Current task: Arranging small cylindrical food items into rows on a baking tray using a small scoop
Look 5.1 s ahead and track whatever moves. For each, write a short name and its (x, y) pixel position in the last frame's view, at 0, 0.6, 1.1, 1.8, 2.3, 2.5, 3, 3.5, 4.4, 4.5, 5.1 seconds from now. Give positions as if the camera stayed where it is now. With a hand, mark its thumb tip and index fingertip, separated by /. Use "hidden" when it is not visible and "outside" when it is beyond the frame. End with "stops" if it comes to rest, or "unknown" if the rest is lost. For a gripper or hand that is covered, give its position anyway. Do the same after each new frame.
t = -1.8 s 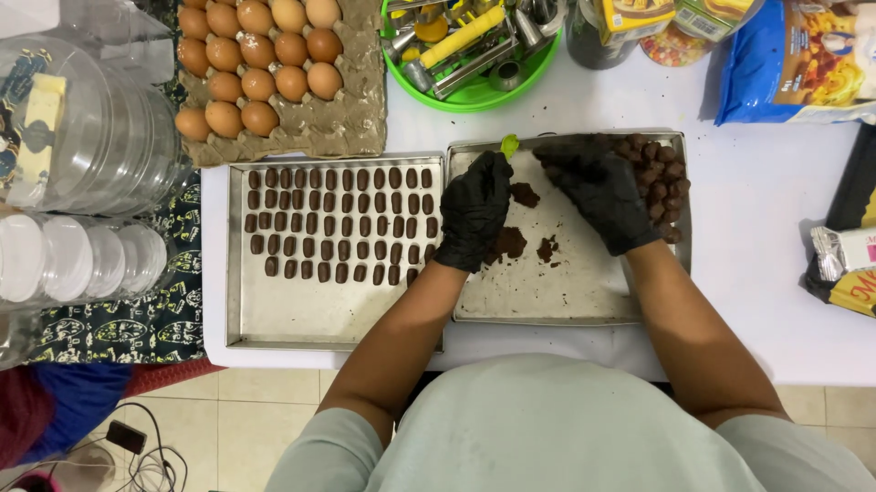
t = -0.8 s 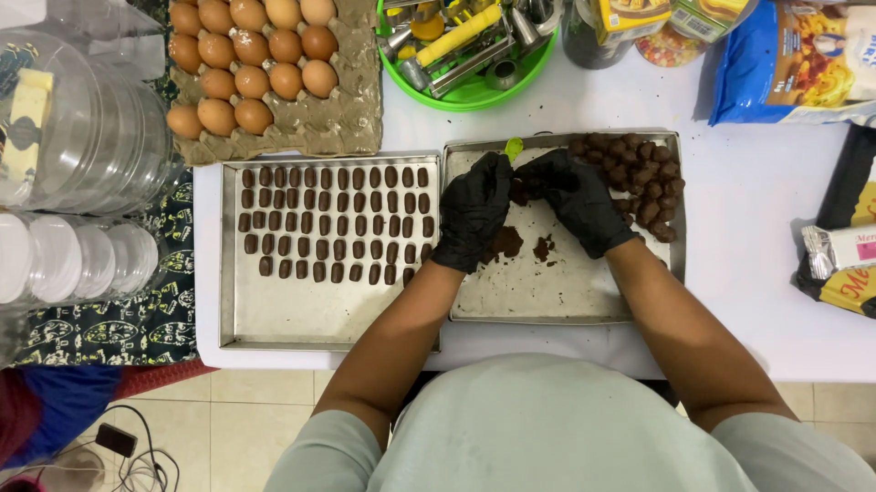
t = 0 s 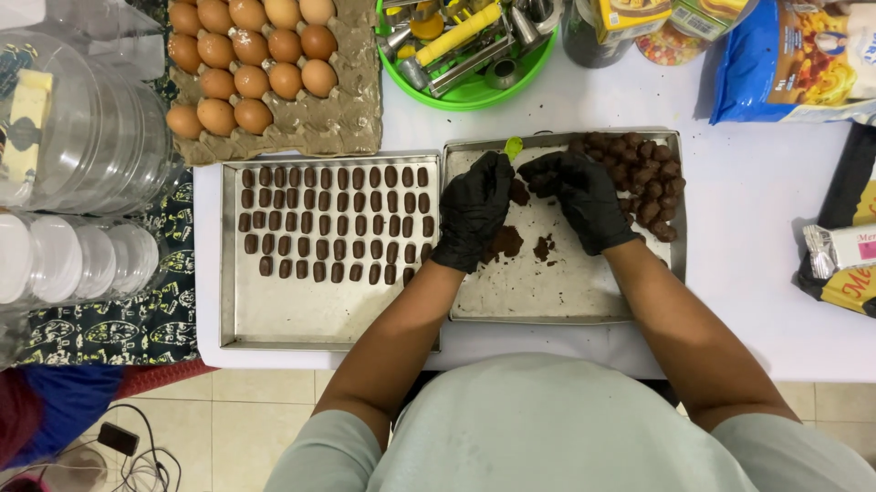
small green plastic scoop: (513, 148) (511, 146) (512, 145) (512, 146) (511, 146) (513, 146) (515, 147) (519, 150) (530, 160) (529, 160) hidden
lump of chocolate dough: (539, 180) (547, 167) (548, 163) hidden hidden hidden hidden (549, 154) (545, 158) hidden hidden
left hand: (503, 162)/(503, 170) (493, 173)/(502, 152) (500, 173)/(501, 156) (501, 171)/(501, 155) (516, 177)/(502, 158) (499, 174)/(499, 155) (499, 175)/(502, 156) (506, 170)/(506, 161) (513, 188)/(519, 166) (514, 189)/(520, 167) (523, 189)/(527, 179)
right hand: (543, 172)/(527, 165) (539, 169)/(533, 153) (536, 159)/(530, 141) (563, 170)/(556, 149) (570, 167)/(558, 162) (560, 160)/(543, 153) (550, 168)/(540, 164) (540, 165)/(549, 139) (533, 148)/(545, 142) (535, 142)/(545, 142) (517, 169)/(532, 141)

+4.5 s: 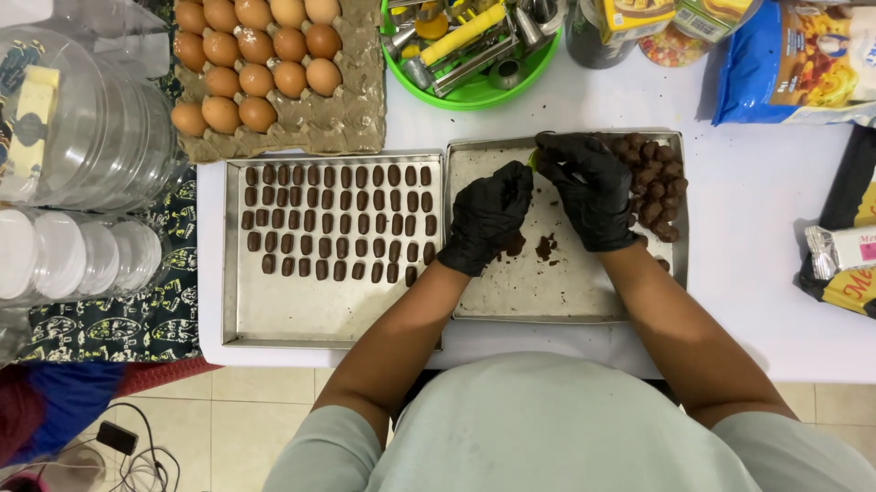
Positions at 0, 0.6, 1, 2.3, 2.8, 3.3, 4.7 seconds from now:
left hand: (515, 190)/(522, 168) (524, 190)/(528, 180) (528, 187)/(529, 173) (521, 169)/(526, 191) (527, 182)/(527, 173) (526, 186)/(526, 179) (527, 181)/(524, 182)
right hand: (537, 143)/(547, 143) (519, 169)/(534, 142) (539, 163)/(531, 146) (561, 152)/(559, 136) (566, 156)/(559, 132) (548, 196)/(548, 145) (585, 137)/(595, 114)

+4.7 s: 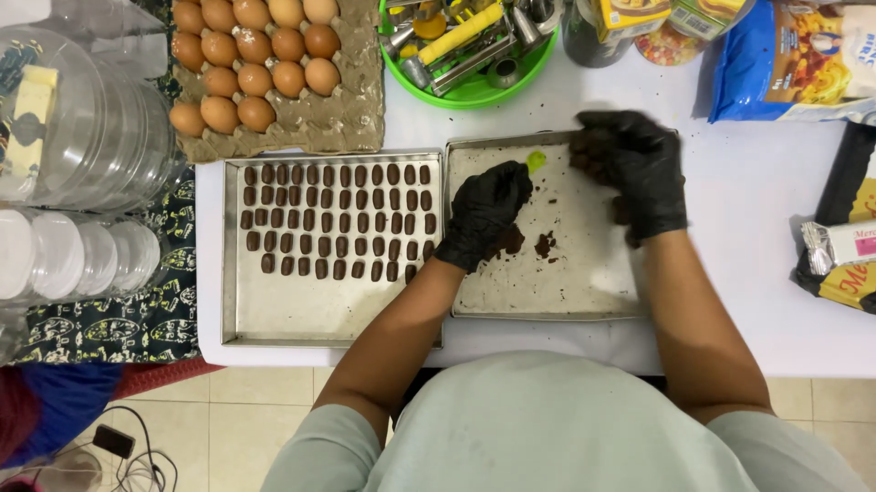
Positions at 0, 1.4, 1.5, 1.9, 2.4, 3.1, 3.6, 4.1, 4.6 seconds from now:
left hand: (527, 178)/(524, 180) (516, 186)/(515, 164) (518, 188)/(518, 168) (527, 181)/(527, 189) stops
right hand: (584, 134)/(594, 111) (522, 168)/(530, 147) (522, 173)/(526, 153) (553, 160)/(540, 164) (540, 157)/(544, 139) (520, 148)/(533, 107) (536, 167)/(527, 157) (536, 157)/(543, 129) (557, 155)/(540, 151)

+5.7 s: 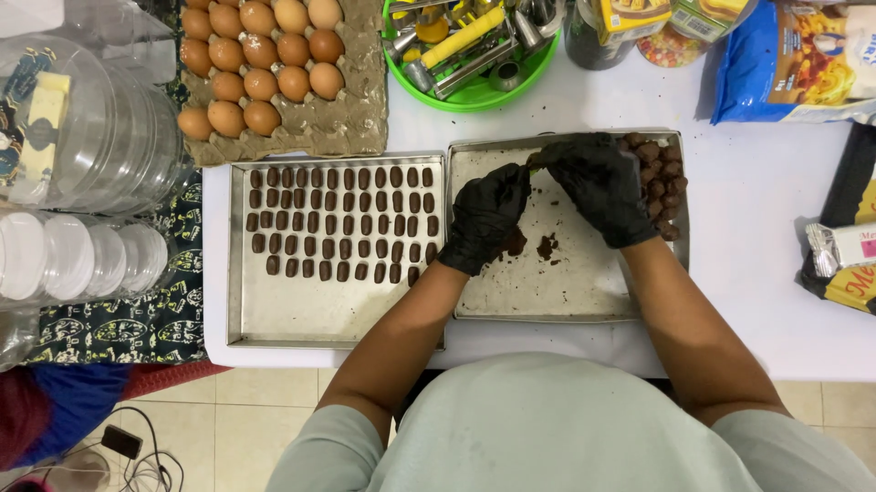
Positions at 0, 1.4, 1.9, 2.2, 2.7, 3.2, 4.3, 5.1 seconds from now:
left hand: (521, 176)/(520, 187) (524, 183)/(526, 185) (515, 177)/(519, 176) (513, 178)/(515, 165) (523, 183)/(526, 181) (523, 181)/(522, 179) (525, 186)/(526, 187) (523, 184)/(525, 178)
right hand: (547, 188)/(545, 158) (554, 163)/(547, 165) (542, 160)/(548, 132) (532, 175)/(542, 137) (551, 168)/(537, 159) (545, 160)/(551, 133) (520, 176)/(530, 150) (535, 169)/(540, 138)

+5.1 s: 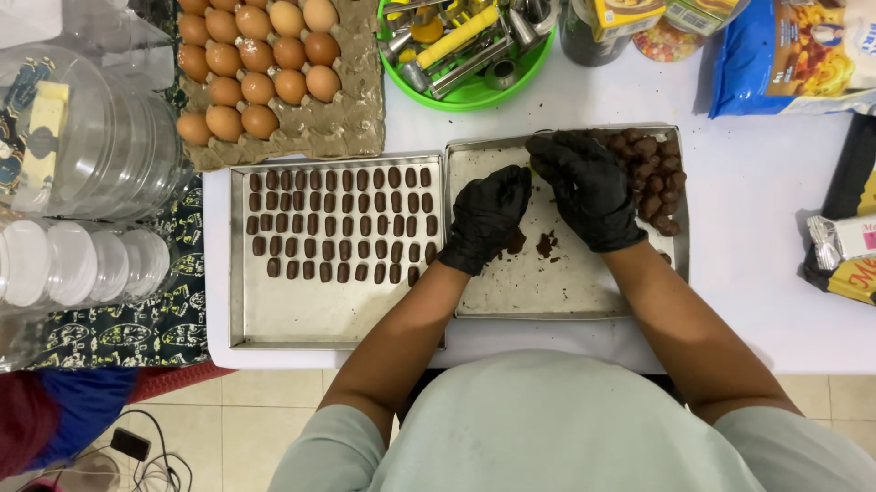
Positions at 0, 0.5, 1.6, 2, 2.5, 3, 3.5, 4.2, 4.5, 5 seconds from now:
small green plastic scoop: hidden (536, 166) (530, 160) (528, 159) (514, 149) (507, 149) (516, 148) (530, 153) stops
flat chunk of chocolate dough: (513, 241) (513, 241) (513, 241) (513, 241) (513, 241) (510, 239) (531, 186) (541, 149) (542, 144) hidden
left hand: (522, 183)/(523, 176) (520, 183)/(524, 175) (521, 176)/(516, 170) (519, 176)/(516, 170) (505, 178)/(498, 161) (506, 166)/(509, 177) (516, 166)/(509, 163) (516, 182)/(515, 160) stops
right hand: (532, 167)/(537, 137) (554, 160)/(536, 142) (677, 128)/(674, 104) (665, 119)/(670, 119) (537, 201)/(544, 176) (504, 234)/(506, 212) (518, 205)/(525, 183) (538, 164)/(534, 151) (538, 157)/(542, 143) (533, 163)/(542, 127)

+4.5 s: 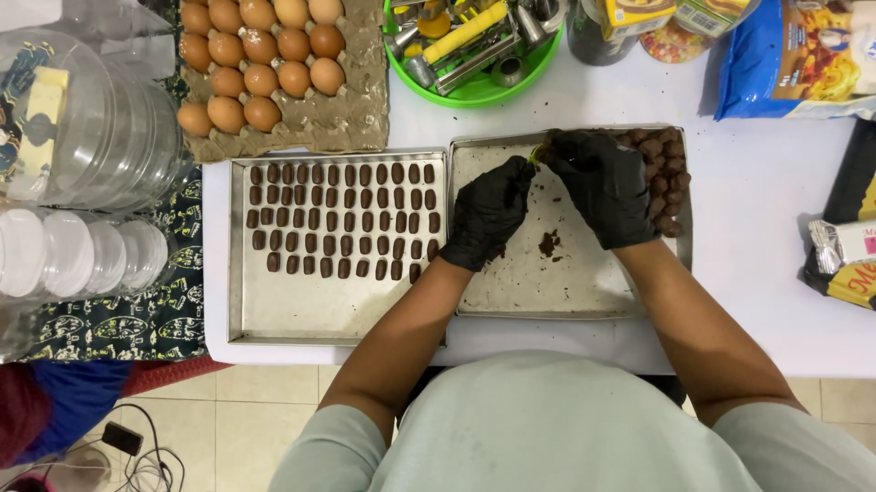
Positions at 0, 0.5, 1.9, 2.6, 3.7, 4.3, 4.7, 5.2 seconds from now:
small green plastic scoop: (535, 154) (533, 154) (535, 163) (537, 169) (542, 169) (533, 166) (538, 170) (545, 175)
left hand: (520, 182)/(525, 162) (519, 180)/(522, 159) (526, 181)/(534, 176) (523, 183)/(543, 184) (528, 182)/(541, 185) (520, 177)/(526, 162) (529, 189)/(540, 185) (532, 184)/(545, 185)
right hand: (546, 154)/(550, 140) (541, 160)/(550, 124) (547, 165)/(544, 158) (583, 162)/(551, 144) (581, 155)/(575, 153) (542, 175)/(541, 129) (579, 163)/(585, 190) (556, 168)/(550, 152)

